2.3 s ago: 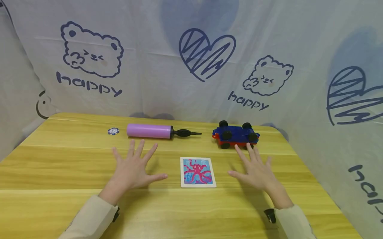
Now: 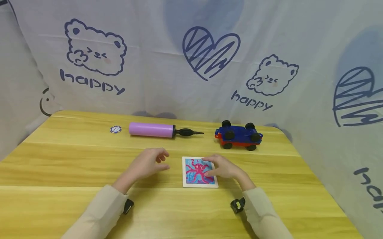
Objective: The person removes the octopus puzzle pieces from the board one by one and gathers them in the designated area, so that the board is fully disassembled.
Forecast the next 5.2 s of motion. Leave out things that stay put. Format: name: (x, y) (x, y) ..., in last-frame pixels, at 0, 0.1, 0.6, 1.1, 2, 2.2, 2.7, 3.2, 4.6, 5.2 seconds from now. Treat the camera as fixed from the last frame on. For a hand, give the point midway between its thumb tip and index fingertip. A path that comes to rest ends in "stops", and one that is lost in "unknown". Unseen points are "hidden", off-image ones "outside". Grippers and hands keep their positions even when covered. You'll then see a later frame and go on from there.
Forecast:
left hand: (169, 159) (169, 159) (175, 156) (181, 156) (186, 158) (186, 160) (186, 162) stops

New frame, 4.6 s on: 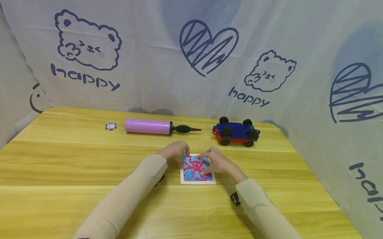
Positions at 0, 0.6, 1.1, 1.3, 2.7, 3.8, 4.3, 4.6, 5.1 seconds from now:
blue and pink corner puzzle piece: (187, 160) (188, 160) (187, 159) (187, 159) (179, 155) (155, 150) (149, 151) stops
left hand: (185, 160) (186, 159) (187, 159) (186, 158) (180, 148) (158, 143) (151, 146) stops

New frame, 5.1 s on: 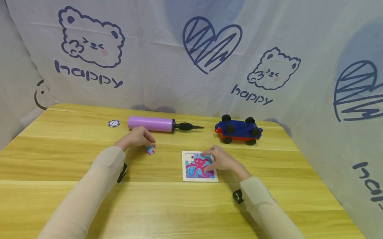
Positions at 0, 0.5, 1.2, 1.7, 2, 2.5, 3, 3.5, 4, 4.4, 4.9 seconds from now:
left hand: (154, 143) (163, 141) (180, 142) (192, 150) (193, 153) (193, 155) (193, 156) (193, 157) (193, 156) (194, 153) (194, 152)

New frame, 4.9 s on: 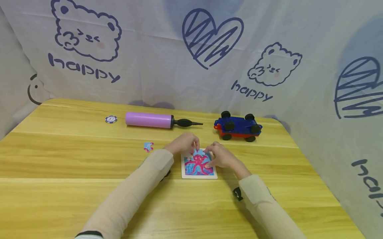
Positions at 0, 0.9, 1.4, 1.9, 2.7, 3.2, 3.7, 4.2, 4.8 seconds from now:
blue and pink edge puzzle piece: (198, 153) (199, 154) (197, 152) (188, 148) (170, 143) (164, 144) stops
left hand: (193, 150) (194, 154) (192, 150) (187, 143) (169, 138) (163, 139) (159, 141) (164, 139) (173, 140)

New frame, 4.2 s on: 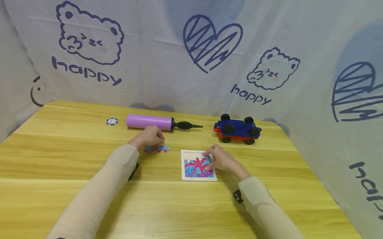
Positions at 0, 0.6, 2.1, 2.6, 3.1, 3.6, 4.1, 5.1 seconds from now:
left hand: (164, 141) (173, 142) (200, 155) (200, 156) (200, 156) (200, 156) (202, 152) (199, 147)

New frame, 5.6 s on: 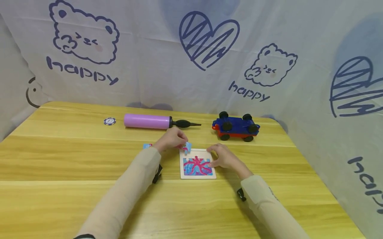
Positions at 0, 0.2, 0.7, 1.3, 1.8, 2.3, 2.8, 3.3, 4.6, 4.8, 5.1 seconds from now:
light blue corner puzzle piece: (187, 147) (182, 145) (174, 145) (174, 147) (176, 148) hidden hidden hidden hidden hidden hidden
left hand: (186, 141) (181, 139) (173, 140) (171, 143) (175, 145) (183, 153) (186, 158) (187, 161) stops
right hand: (206, 156) (205, 155) (205, 156) (205, 156) (203, 157) (200, 159) (197, 162) stops

